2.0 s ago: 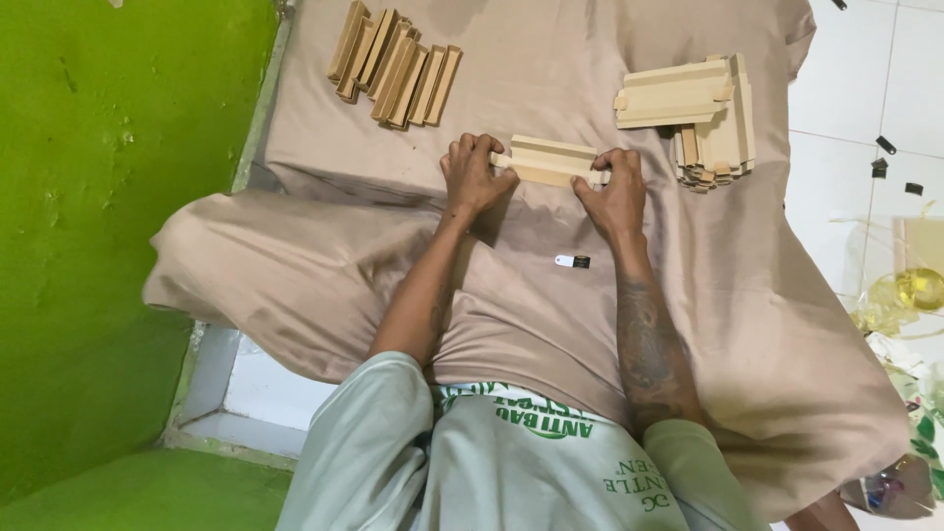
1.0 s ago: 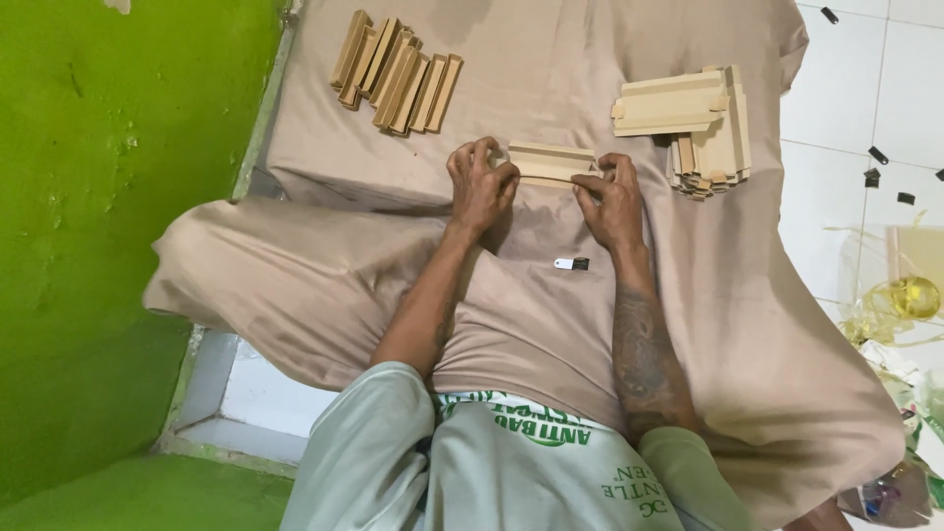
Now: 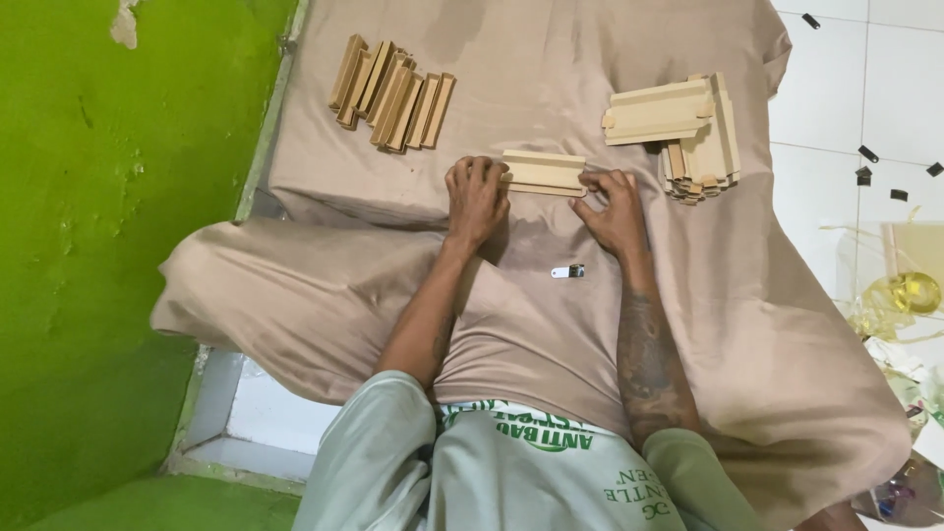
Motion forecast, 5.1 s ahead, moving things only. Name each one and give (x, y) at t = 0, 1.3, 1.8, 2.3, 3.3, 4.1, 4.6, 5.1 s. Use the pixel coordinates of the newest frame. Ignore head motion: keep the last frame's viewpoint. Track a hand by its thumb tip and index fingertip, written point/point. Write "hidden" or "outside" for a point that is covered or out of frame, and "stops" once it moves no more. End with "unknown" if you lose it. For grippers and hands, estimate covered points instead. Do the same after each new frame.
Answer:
tan cardboard box blank: (543, 173) (541, 175) (548, 164) (550, 166) (541, 164) (566, 160) (550, 166) (550, 171)
left hand: (499, 195)/(503, 177) (517, 185)/(513, 184) (536, 176)/(532, 177) (524, 176)/(518, 164) (524, 168)/(495, 157) (546, 174)/(554, 164) (534, 186)/(534, 171) (523, 177)/(519, 170)
right hand: (571, 204)/(576, 180) (569, 186)/(580, 195) (562, 179)/(569, 180) (569, 178)/(589, 169) (571, 179)/(580, 164) (560, 185)/(586, 144) (559, 199)/(562, 174) (573, 183)/(579, 171)

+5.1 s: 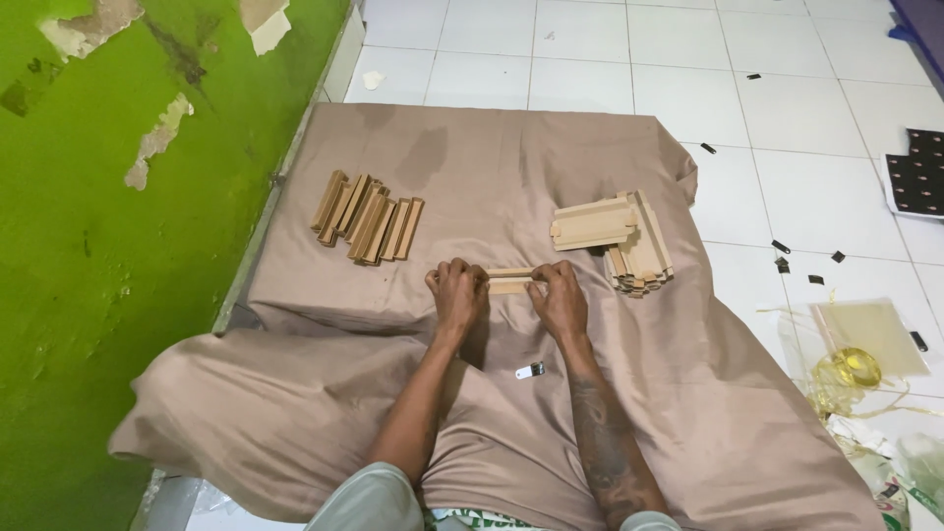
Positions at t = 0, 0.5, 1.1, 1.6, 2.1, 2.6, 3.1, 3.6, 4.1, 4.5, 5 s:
left hand: (486, 286)/(483, 280) (477, 287)/(469, 272) (495, 289)/(493, 282) (500, 297)/(500, 292) (473, 298)/(469, 294) (480, 289)/(477, 284) (484, 286)/(482, 284) (474, 287)/(465, 290) (476, 288)/(464, 288) (484, 293)/(472, 295) (480, 291)/(465, 279)
right hand: (529, 290)/(534, 279) (533, 288)/(543, 273) (521, 290)/(514, 280) (518, 301)/(510, 292) (547, 294)/(543, 284) (538, 295)/(534, 273) (538, 286)/(535, 275) (536, 286)/(540, 287) (532, 285)/(545, 279) (532, 288)/(536, 288) (527, 287)/(545, 281)

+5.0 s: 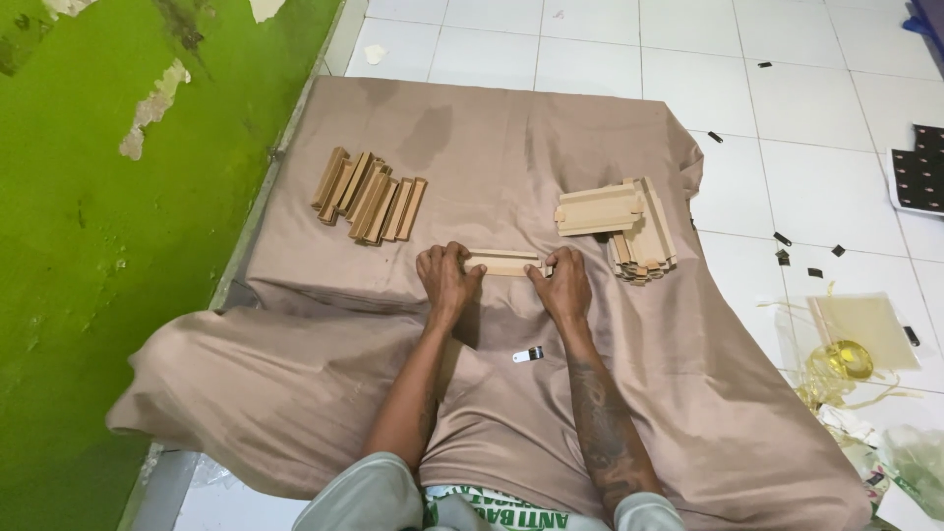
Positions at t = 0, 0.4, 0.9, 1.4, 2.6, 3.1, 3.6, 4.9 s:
tan cardboard box blank: (503, 264) (502, 265) (502, 264) (505, 265) (502, 253) (504, 256) (503, 255) (507, 290)
left hand: (481, 273)/(466, 261) (479, 271)/(455, 253) (489, 273)/(459, 248) (477, 270)/(474, 261) (492, 281)/(496, 274) (498, 288)/(496, 269) (502, 283)/(501, 263) (510, 286)/(494, 249)
right hand: (529, 271)/(548, 266) (525, 272)/(549, 259) (524, 275)/(548, 257) (533, 269)/(543, 254) (507, 283)/(513, 272) (524, 296)/(515, 270) (516, 279)/(516, 260) (517, 290)/(511, 265)

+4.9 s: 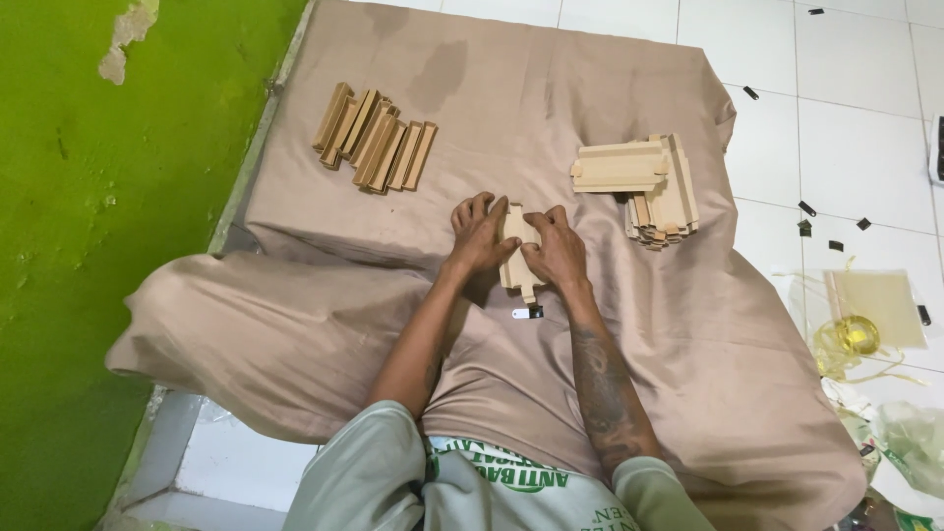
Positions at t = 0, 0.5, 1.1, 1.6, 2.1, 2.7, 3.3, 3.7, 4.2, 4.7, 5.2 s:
tan cardboard box blank: (518, 248) (520, 256) (520, 259) (506, 222) (507, 217) (504, 218) (507, 224) stops
left hand: (521, 243)/(507, 203) (516, 244)/(513, 222) (516, 241)/(514, 219) (503, 216)/(492, 213) (507, 253)/(498, 207) (508, 258)/(498, 206) (511, 249)/(485, 205) (481, 224)/(469, 205) (480, 225)/(477, 203) (471, 224)/(472, 217) (464, 217)/(466, 214)
right hand: (529, 248)/(524, 221) (532, 233)/(528, 221) (527, 242)/(520, 223) (528, 284)/(513, 246) (519, 254)/(525, 248) (514, 237)/(527, 239) (518, 243)/(525, 235) (533, 236)/(546, 208) (543, 242)/(530, 228) (530, 238)/(536, 225) (559, 234)/(552, 227)

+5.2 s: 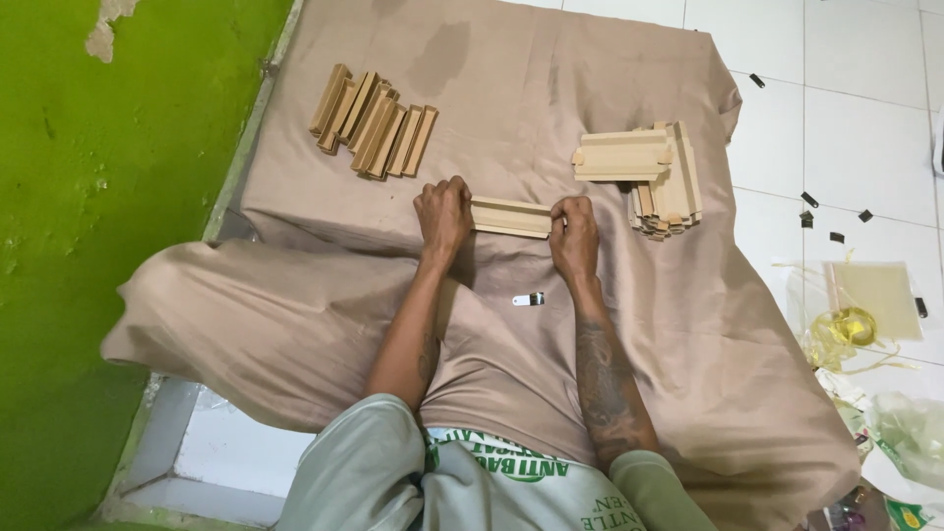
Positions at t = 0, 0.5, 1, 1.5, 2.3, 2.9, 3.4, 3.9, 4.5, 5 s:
left hand: (463, 204)/(465, 201) (461, 206)/(465, 203) (468, 221)/(471, 210) (473, 204)/(465, 209) (483, 208)/(469, 208) (480, 218)/(473, 218) (482, 205)/(468, 212) (484, 213)/(483, 207) (490, 216)/(488, 219) (497, 225)/(498, 216)
right hand: (559, 222)/(552, 215) (556, 230)/(546, 208) (544, 227)/(544, 217) (541, 225)/(545, 214) (542, 217)/(547, 218) (542, 223)/(550, 223) (537, 224)/(539, 217) (543, 222)/(543, 214) (546, 222)/(546, 216) (553, 234)/(546, 220)

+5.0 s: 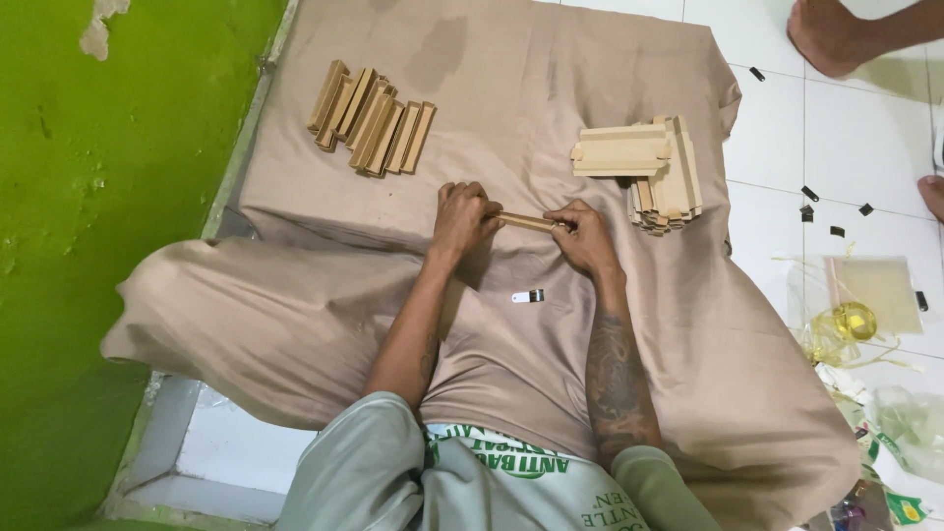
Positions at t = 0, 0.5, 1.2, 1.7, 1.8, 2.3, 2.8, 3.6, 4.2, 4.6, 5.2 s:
tan cardboard box blank: (527, 221) (520, 219) (521, 222) (517, 215) (517, 214) (515, 204) stops
left hand: (497, 222)/(497, 213) (494, 222)/(490, 206) (482, 218)/(489, 211) (476, 216)/(482, 208) (476, 214)/(482, 204) (482, 212)/(474, 203) (467, 197)/(467, 193) (474, 204)/(471, 191) (471, 203)/(471, 197) (477, 203)/(478, 195) (481, 214)/(474, 202)
right hand: (553, 230)/(545, 216) (557, 229)/(546, 213) (554, 231)/(546, 215) (557, 225)/(553, 217) (557, 226)/(552, 217) (552, 223)/(547, 211) (555, 226)/(548, 210) (554, 219)/(553, 211) (549, 214)/(554, 205) stops

